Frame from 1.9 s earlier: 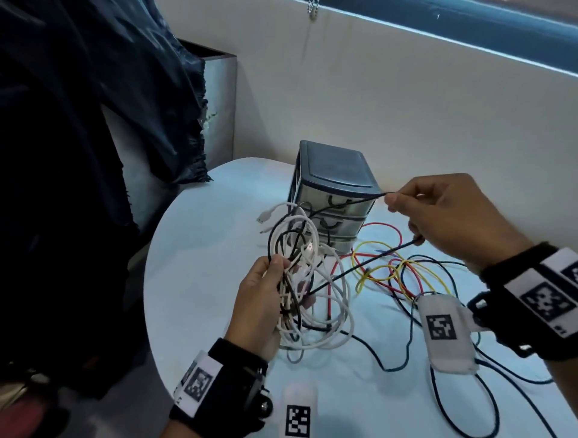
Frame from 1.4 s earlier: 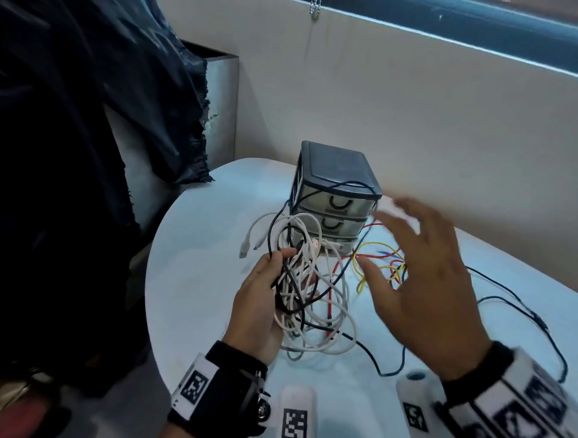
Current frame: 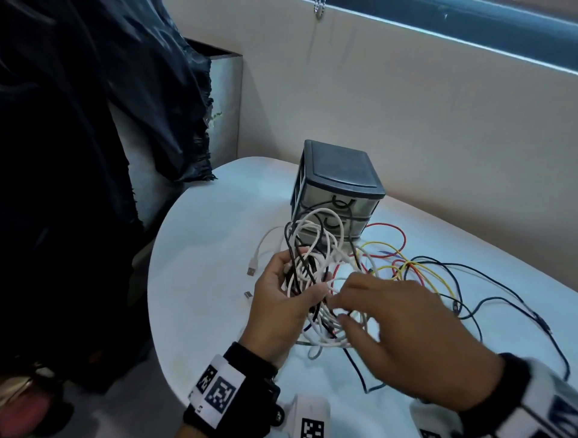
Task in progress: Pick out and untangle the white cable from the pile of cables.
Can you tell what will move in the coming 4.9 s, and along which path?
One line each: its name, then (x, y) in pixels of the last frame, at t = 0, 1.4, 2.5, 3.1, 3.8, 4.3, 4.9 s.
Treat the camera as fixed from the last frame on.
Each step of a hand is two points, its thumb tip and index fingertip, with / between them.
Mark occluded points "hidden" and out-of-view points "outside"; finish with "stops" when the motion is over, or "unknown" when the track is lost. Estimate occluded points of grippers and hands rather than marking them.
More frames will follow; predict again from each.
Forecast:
white cable bundle: (318, 275) (311, 281) (308, 298) (311, 290) (306, 273) (301, 259) (306, 261)
thin black cable: (312, 266) (354, 271) (395, 205) (372, 232) (346, 213) (333, 248) (355, 215)
left hand: (329, 289)/(312, 254) (306, 286)/(303, 259) (281, 293)/(294, 289) (299, 257)/(307, 278) (322, 271)/(325, 303) (342, 288)/(335, 299) (302, 255)/(325, 274)
right hand: (340, 325)/(331, 320) (398, 265)/(405, 287) (496, 169)/(501, 168) (388, 249)/(387, 258) (373, 234)/(353, 219) (333, 222)/(340, 235) (374, 159)/(373, 178)

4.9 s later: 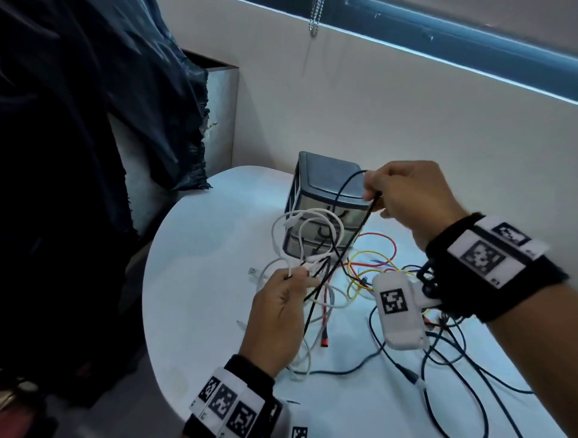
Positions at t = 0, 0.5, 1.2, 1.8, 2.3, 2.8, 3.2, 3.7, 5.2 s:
white cable bundle: (303, 271) (285, 295) (295, 295) (303, 303) (297, 301) (291, 299) (286, 297) (283, 298) (268, 292)
thin black cable: (352, 230) (361, 256) (374, 291) (333, 305) (390, 309) (441, 312) (478, 314) stops
thick black cable: hidden hidden (296, 304) (305, 326) (298, 314) (291, 302) (285, 293) (263, 288) (212, 278)
left hand: (299, 266)/(320, 284) (269, 263)/(275, 266) (291, 271)/(284, 261) (303, 273)/(297, 264) unknown

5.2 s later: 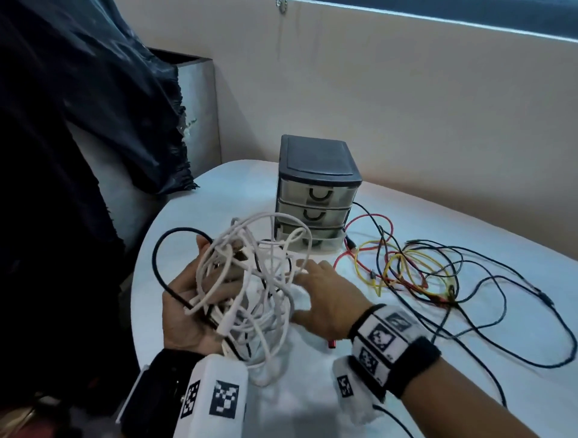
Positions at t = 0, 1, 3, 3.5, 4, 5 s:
white cable bundle: (248, 289) (246, 280) (287, 300) hidden hidden (264, 287)
thick black cable: (185, 280) (394, 230) (432, 209) (437, 260) (440, 289) (461, 209)
left hand: (224, 250)/(245, 238) (215, 261)/(210, 250) (263, 260)/(264, 254) unknown
right hand: (286, 308)/(280, 281) (546, 176)/(540, 186) (535, 117)/(521, 122) unknown

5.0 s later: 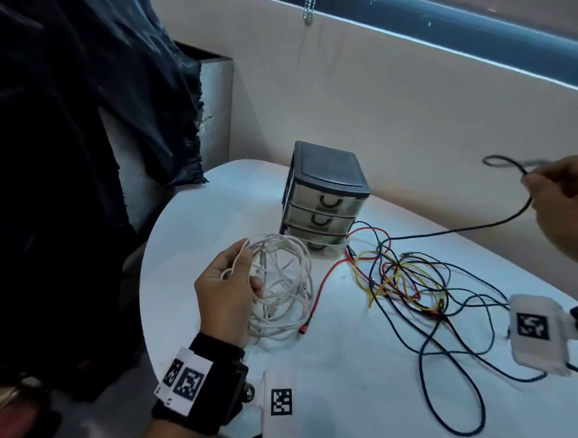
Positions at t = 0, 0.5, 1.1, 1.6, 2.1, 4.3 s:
white cable bundle: (275, 284) (310, 304) (322, 315) (325, 305) (307, 288) hidden
thick black cable: (461, 229) (464, 302) stops
left hand: (249, 248)/(249, 240) (303, 267)/(305, 260) (302, 281)/(307, 274) (305, 271)/(312, 258) (291, 255)/(288, 246) unknown
right hand: (524, 175)/(525, 190) (366, 278)/(362, 286) (433, 289)/(431, 292) (356, 305)/(357, 297) (362, 306)/(368, 284) unknown

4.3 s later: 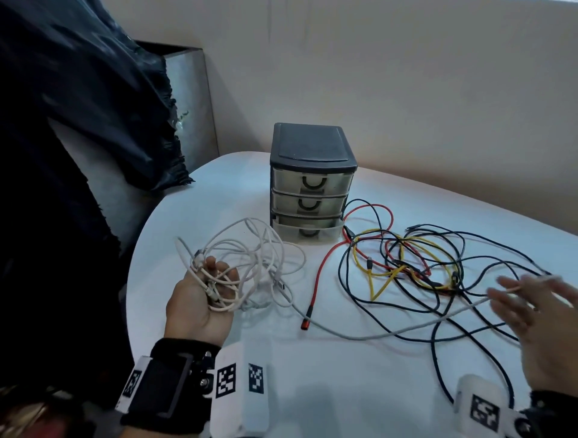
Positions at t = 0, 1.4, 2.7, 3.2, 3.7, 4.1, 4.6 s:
white cable bundle: hidden (269, 261) hidden hidden hidden (284, 290) (266, 291)

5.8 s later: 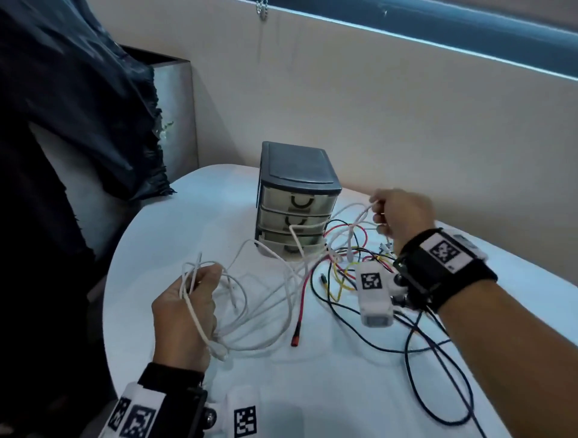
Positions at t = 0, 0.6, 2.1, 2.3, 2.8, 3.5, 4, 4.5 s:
white cable bundle: (248, 303) (256, 305) (309, 200) (352, 154) (344, 125) (315, 220) (410, 194) (460, 210)
left hand: (218, 267)/(219, 277) (223, 267)/(223, 277) (305, 126)/(317, 132) (358, 72)/(377, 74) (311, 43)/(327, 54) (357, 208)/(361, 190) (347, 157)/(368, 158) (264, 192)/(274, 196)
right hand: (378, 193)/(374, 200) (468, 208)/(480, 217) outside (490, 220)/(491, 181) (472, 172)/(462, 194) (505, 111)/(492, 163) (487, 153)/(482, 164) outside

